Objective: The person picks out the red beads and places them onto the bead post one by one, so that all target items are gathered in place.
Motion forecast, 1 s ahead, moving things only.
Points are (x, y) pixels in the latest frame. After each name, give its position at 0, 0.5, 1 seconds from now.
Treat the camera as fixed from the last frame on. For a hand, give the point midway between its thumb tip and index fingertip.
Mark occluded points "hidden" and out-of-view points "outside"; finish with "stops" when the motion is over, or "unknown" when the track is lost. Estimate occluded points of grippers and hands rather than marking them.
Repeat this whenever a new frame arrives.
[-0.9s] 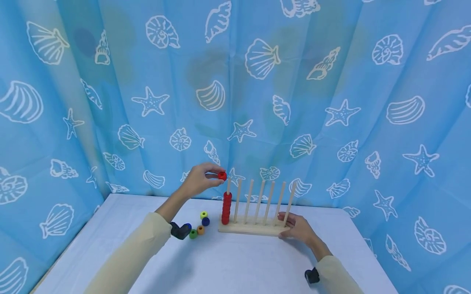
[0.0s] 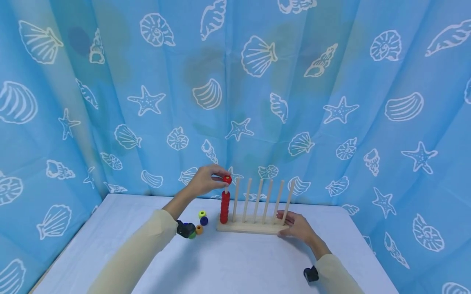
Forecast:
red bead: (227, 180) (226, 187) (226, 190)
left hand: (233, 178) (232, 185) (232, 189)

